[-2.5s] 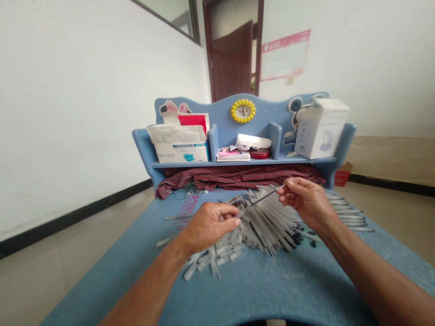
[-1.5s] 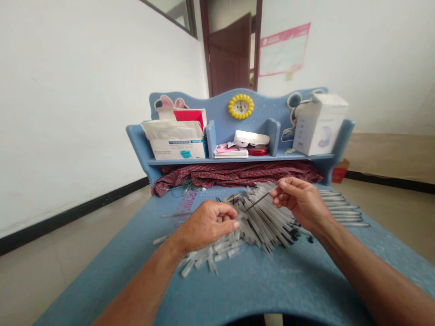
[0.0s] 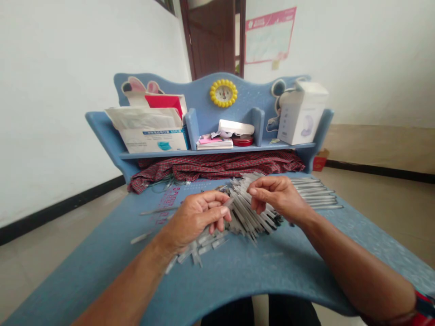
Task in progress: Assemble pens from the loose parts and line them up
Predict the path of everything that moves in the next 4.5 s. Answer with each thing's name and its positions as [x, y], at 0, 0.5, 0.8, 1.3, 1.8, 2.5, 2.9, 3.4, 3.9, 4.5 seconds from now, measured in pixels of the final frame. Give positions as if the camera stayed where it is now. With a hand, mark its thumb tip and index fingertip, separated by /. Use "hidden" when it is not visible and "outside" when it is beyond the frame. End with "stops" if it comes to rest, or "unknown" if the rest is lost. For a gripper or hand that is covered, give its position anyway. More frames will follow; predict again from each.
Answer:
translucent pen barrel: [221, 206] [214, 203] [217, 209] [228, 217] [227, 213] [222, 210] [221, 211] [222, 215] [226, 226] [224, 227]
left hand: [231, 210]/[232, 205] [224, 204]/[225, 198] [228, 210]/[228, 206] [235, 219]/[239, 215] [236, 216]/[237, 213] [230, 211]/[230, 210] [231, 211]/[231, 210] [232, 217]/[233, 216] [237, 230]/[239, 230] [234, 230]/[235, 235]
right hand: [249, 192]/[249, 199] [255, 214]/[256, 214] [251, 215]/[253, 216] [252, 210]/[253, 214] [280, 223]/[282, 227] [280, 228]/[280, 226] [280, 226]/[282, 232] [255, 222]/[258, 225] [237, 222]/[246, 231] [244, 219]/[252, 226]

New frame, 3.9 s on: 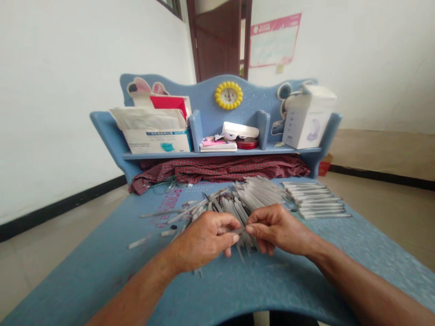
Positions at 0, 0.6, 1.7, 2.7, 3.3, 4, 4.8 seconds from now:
translucent pen barrel: [230, 234] [228, 234] [210, 224] [223, 207] [219, 213] [221, 217] [231, 230]
left hand: [241, 238]/[244, 238] [239, 238]/[239, 243] [224, 230]/[223, 230] [236, 213]/[236, 210] [233, 217]/[231, 214] [235, 221]/[233, 218] [248, 235]/[245, 233]
right hand: [242, 230]/[251, 239] [249, 226]/[257, 234] [264, 204]/[270, 210] [303, 224]/[300, 228] [303, 229]/[300, 239] [300, 224]/[294, 231] [253, 223]/[252, 220]

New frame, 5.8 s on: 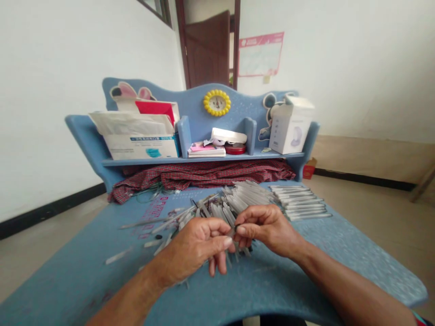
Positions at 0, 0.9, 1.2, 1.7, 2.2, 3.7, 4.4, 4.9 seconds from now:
translucent pen barrel: [222, 237] [222, 244] [224, 242] [223, 244] [230, 241] [230, 228] [258, 206] [283, 181]
left hand: [237, 241]/[235, 247] [237, 251]/[235, 252] [237, 251]/[235, 252] [239, 253]/[234, 253] [232, 249]/[228, 252] [228, 230]/[227, 232] [226, 222]/[227, 210] [225, 228]/[230, 224]
right hand: [235, 230]/[236, 231] [236, 239]/[245, 244] [235, 241]/[244, 247] [232, 235]/[249, 248] [233, 225]/[252, 241] [230, 235]/[237, 238] [260, 210]/[258, 208] [281, 183]/[281, 177]

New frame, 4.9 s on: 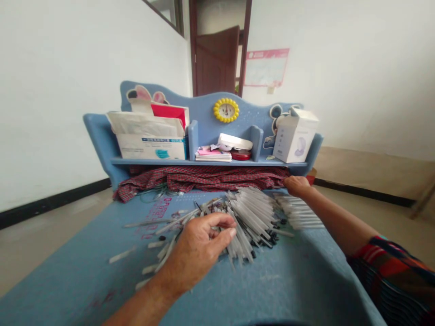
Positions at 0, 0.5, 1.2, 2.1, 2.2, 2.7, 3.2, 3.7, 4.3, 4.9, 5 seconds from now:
translucent pen barrel: hidden hidden hidden hidden hidden hidden [230, 220] [228, 220] [222, 216] [216, 210] [218, 212]
left hand: [234, 231]/[237, 228] [233, 232]/[237, 232] [221, 220]/[225, 222] [227, 228]/[231, 230] [228, 229]/[232, 230] [239, 240]/[251, 230] [227, 226]/[233, 218] [224, 225]/[230, 219] [219, 221]/[224, 217] [213, 217]/[218, 214] [214, 218]/[219, 215]

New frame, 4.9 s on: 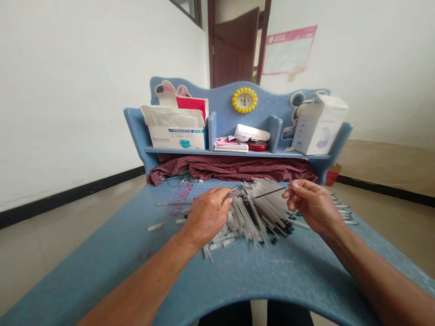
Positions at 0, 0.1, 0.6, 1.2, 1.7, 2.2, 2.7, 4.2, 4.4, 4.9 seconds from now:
translucent pen barrel: [232, 194] [234, 195] [236, 201] [236, 202] [238, 206] [244, 207] [244, 210] [255, 223] [254, 226] [256, 231]
left hand: [229, 199]/[234, 197] [230, 200]/[235, 198] [234, 205]/[239, 202] [235, 206]/[240, 203] [239, 211]/[242, 211] [247, 213]/[250, 218] [249, 215]/[253, 218] [251, 230]/[256, 229] [252, 232]/[254, 234] [253, 236]/[250, 246]
right hand: [291, 185]/[292, 189] [291, 184]/[292, 188] [292, 184]/[292, 188] [291, 186]/[290, 188] [290, 186]/[290, 189] [274, 227]/[273, 227] [276, 238]/[276, 243] [267, 227]/[268, 228] [266, 230]/[268, 231] [264, 236]/[270, 235]

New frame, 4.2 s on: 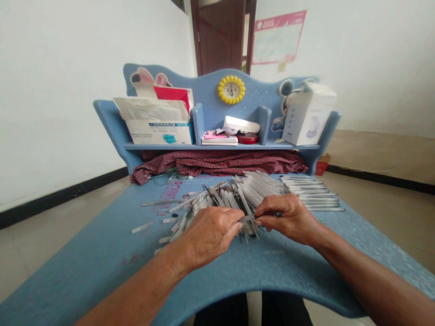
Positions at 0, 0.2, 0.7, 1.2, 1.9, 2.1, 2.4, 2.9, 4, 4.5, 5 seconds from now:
translucent pen barrel: [243, 219] [243, 221] [245, 227] [244, 226] [244, 223] [244, 223] [244, 223] [245, 221] [238, 210] [238, 213] [238, 209]
small black pen end plug: [277, 214] [277, 215] hidden hidden hidden [257, 219] [257, 219] hidden hidden hidden hidden
left hand: [240, 226]/[245, 225] [241, 228]/[244, 230] [241, 232]/[239, 242] [241, 232]/[238, 239] [240, 231]/[239, 235] [241, 231]/[238, 235] [240, 230]/[239, 234] [239, 229]/[239, 230] [204, 206]/[195, 213] [182, 231]/[179, 235] [197, 221]/[195, 223]
right hand: [255, 222]/[257, 223] [255, 225]/[256, 226] [253, 232]/[259, 230] [254, 228]/[260, 234] [256, 225]/[261, 231] [255, 227]/[257, 228] [256, 227]/[256, 227] [255, 225]/[259, 231] [251, 215]/[258, 220] [253, 216]/[260, 221] [254, 211]/[260, 219]

